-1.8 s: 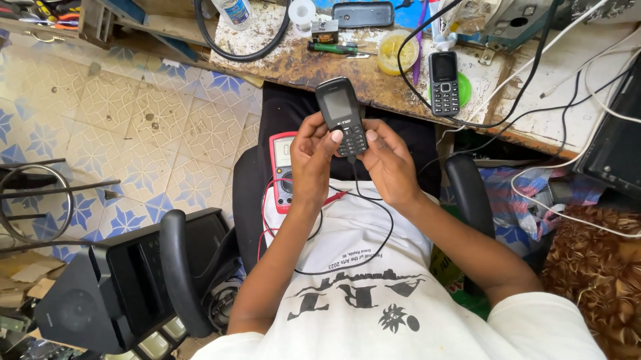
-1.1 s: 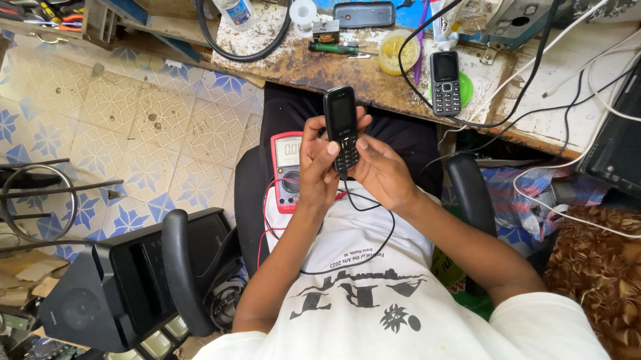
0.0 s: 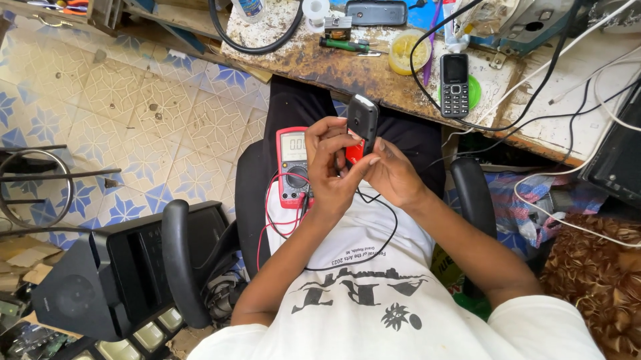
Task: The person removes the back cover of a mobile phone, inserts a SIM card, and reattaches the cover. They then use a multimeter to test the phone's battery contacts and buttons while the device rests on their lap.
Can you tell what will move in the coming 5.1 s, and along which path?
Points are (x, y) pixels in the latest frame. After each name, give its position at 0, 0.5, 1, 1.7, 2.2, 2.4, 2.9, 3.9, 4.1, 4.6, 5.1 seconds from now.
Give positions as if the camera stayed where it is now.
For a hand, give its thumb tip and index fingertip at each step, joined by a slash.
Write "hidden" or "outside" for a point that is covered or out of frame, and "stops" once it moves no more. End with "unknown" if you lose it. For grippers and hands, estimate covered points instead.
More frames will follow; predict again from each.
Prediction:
black keypad phone with red battery: (361, 130) (359, 132) (340, 137) (327, 136) (327, 136) (328, 137) (331, 132) (334, 130) (324, 131) (356, 146) (356, 149)
left hand: (378, 157)/(357, 141) (368, 156)/(353, 139) (331, 155)/(327, 137) (311, 145)/(319, 131) (310, 144)/(319, 129) (311, 143)/(317, 129) (312, 142)/(321, 128) (332, 136)/(325, 108) (341, 142)/(331, 107) (350, 153)/(377, 148) (347, 149)/(374, 146)
right hand: (376, 140)/(351, 145) (371, 138)/(349, 147) (355, 160)/(343, 149) (346, 173)/(335, 148) (342, 176)/(335, 148) (341, 177)/(335, 150) (342, 172)/(338, 146) (345, 161)/(345, 135) (338, 172)/(338, 149) (370, 148)/(364, 147) (374, 150)/(369, 152)

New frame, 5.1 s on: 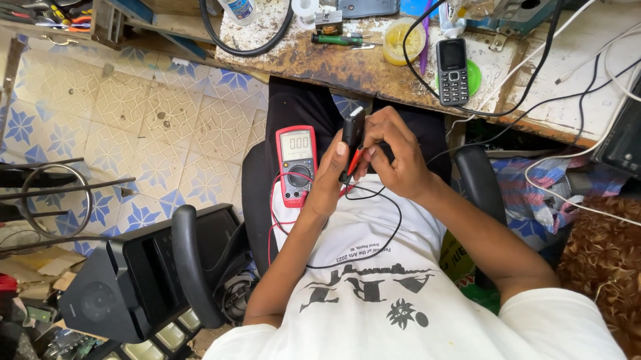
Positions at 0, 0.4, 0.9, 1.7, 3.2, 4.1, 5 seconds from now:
black keypad phone with red battery: (352, 143) (349, 145) (346, 149) (324, 142) (332, 138) (332, 140) (370, 153)
left hand: (341, 144)/(369, 139) (342, 141)/(364, 122) (338, 142)/(366, 153) (327, 136)/(342, 110) (317, 143)/(338, 129) (332, 135)/(331, 133) (362, 142)/(364, 147)
right hand: (370, 143)/(365, 145) (361, 145)/(358, 142) (357, 150)/(358, 147) (335, 180)/(330, 137) (341, 167)/(347, 130) (354, 157)/(344, 118) (377, 115)/(357, 110)

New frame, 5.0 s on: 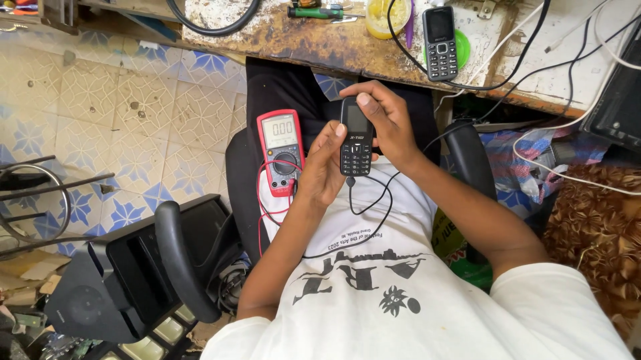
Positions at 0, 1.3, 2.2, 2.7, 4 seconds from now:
left hand: (347, 126)/(350, 130) (353, 133)/(363, 127) (350, 136)/(363, 130) (350, 136)/(357, 134) (350, 136)/(355, 139)
right hand: (361, 96)/(340, 91) (368, 92)/(350, 90) (365, 88)/(349, 85) (368, 87)/(353, 84) (367, 90)/(350, 89)

